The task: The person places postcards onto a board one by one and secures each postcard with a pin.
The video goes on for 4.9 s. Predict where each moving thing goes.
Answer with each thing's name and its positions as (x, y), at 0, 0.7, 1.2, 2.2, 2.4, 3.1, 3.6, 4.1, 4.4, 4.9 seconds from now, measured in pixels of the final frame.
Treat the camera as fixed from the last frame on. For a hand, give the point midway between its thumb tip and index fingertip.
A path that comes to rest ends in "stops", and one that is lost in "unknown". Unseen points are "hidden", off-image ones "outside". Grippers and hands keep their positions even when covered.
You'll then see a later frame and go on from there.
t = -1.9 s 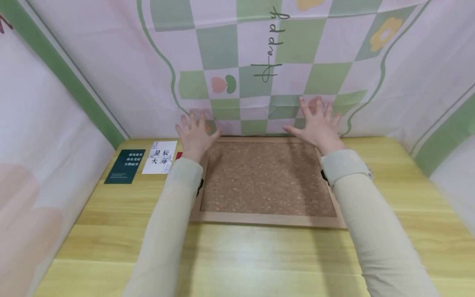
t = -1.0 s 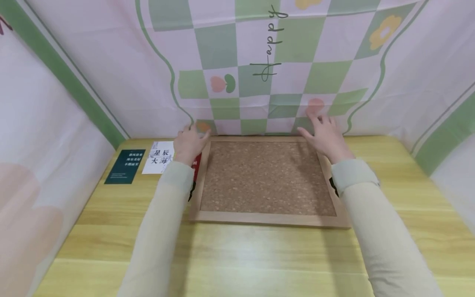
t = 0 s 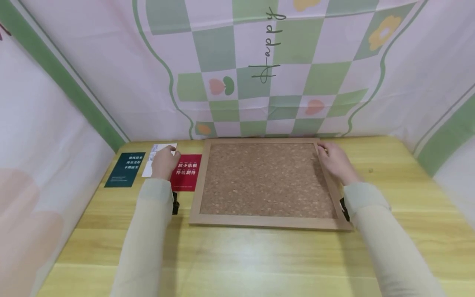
red postcard: (186, 172) (186, 172) (186, 172) (188, 172) (189, 172) (188, 171) (184, 167) (188, 160) (199, 159) (216, 164)
left hand: (187, 150) (188, 165) (190, 168) (191, 171) (192, 171) (185, 162) (177, 157) (180, 151) (192, 150) (210, 156)
right hand: (328, 144) (327, 155) (328, 159) stops

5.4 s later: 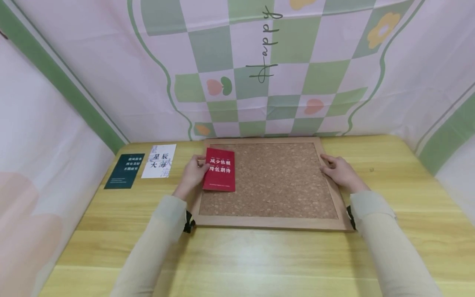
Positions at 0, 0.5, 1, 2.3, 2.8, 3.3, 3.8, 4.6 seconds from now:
red postcard: (220, 170) (223, 174) (223, 177) (221, 181) stops
left hand: (217, 160) (220, 165) (223, 168) stops

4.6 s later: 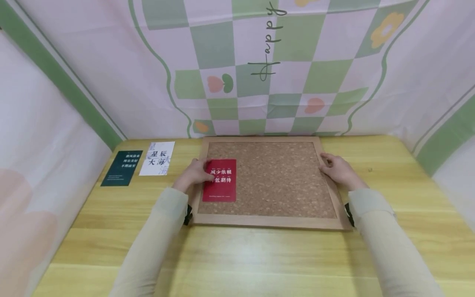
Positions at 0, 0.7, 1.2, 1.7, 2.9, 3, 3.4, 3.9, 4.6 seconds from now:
gold push pin: hidden hidden (335, 170) (335, 170) (332, 170) (332, 170) (334, 167) (329, 156) (300, 151)
right hand: (330, 159) (339, 153) (352, 156) (347, 167) (343, 171) (343, 170) (344, 167) (339, 154) (310, 147)

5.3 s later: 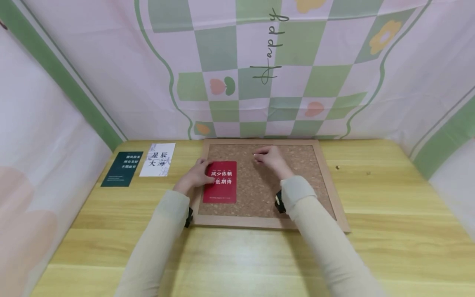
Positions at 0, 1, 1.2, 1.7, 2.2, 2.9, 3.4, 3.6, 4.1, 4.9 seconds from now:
gold push pin: (254, 155) (227, 167) (225, 166) (221, 165) stops
right hand: (265, 155) (237, 167) (236, 167) (231, 165) stops

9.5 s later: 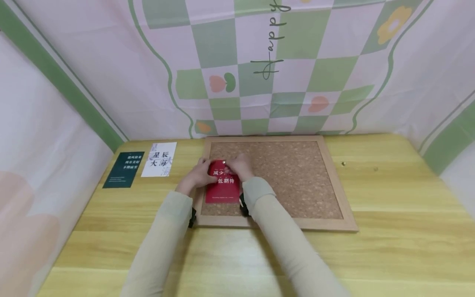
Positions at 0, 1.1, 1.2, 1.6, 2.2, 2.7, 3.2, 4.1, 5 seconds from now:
right hand: (236, 164) (269, 141) (280, 138) (318, 139) (335, 152) (335, 157) stops

